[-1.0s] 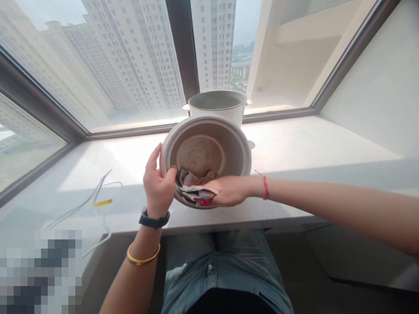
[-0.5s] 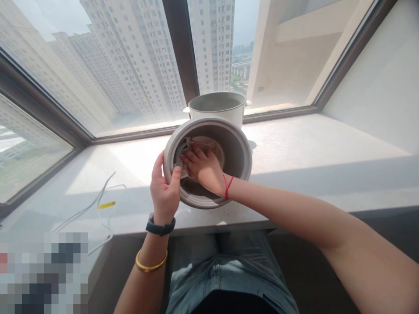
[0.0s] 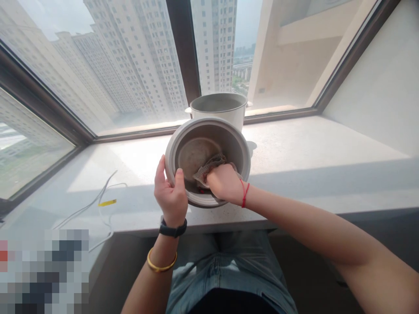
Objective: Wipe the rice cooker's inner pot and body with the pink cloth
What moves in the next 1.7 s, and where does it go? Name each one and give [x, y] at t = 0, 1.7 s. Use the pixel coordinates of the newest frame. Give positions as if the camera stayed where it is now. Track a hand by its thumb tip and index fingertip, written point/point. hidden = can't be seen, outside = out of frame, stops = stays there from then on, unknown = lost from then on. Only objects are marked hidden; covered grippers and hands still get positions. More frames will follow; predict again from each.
metal inner pot: [208, 161] [223, 170]
pink cloth: [209, 171] [174, 165]
left hand: [181, 170]/[164, 156] [184, 176]/[177, 162]
right hand: [211, 180]/[211, 180] [181, 175]/[173, 153]

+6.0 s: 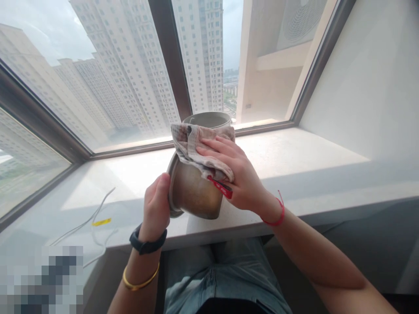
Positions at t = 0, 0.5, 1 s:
metal inner pot: [196, 183] [186, 172] [200, 161]
pink cloth: [200, 148] [217, 177] [220, 201]
left hand: [162, 173]/[172, 180] [148, 170]/[166, 165] [202, 191]/[196, 195]
right hand: [208, 171]/[197, 150] [212, 205]/[214, 172] [217, 175]/[206, 185]

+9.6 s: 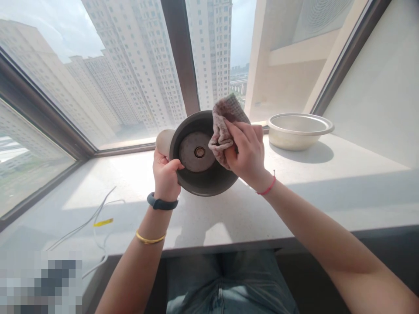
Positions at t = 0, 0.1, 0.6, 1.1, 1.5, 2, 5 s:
white rice cooker body: [200, 154] [202, 164] [201, 149] [198, 149] [198, 149] [201, 148] [211, 152]
pink cloth: [226, 127] [200, 119] [231, 149] [226, 185] [229, 180] [190, 177] [246, 162]
left hand: [185, 161]/[175, 145] [188, 161]/[178, 144] [185, 161]/[175, 145] [185, 160]/[165, 147] [161, 146]/[165, 138] [165, 143]/[170, 136] [179, 137]/[179, 137]
right hand: [225, 143]/[219, 123] [203, 144]/[193, 123] [236, 141]/[239, 131] [222, 174]/[225, 170] [229, 169]/[232, 160] [184, 160]/[179, 164] [242, 144]/[238, 149]

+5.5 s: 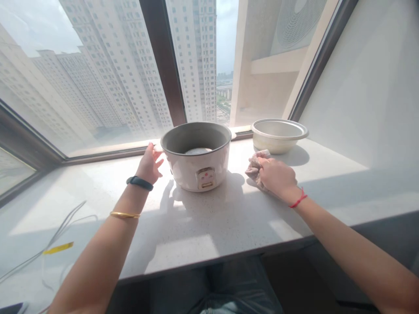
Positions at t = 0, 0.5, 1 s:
metal inner pot: [278, 136] [278, 136] [270, 97]
pink cloth: [257, 168] [297, 184] [297, 184]
left hand: [153, 143]/[163, 146] [158, 168]/[159, 165] [163, 170]/[161, 166]
right hand: [262, 170]/[259, 162] [304, 132]/[291, 135] [303, 98]/[300, 101]

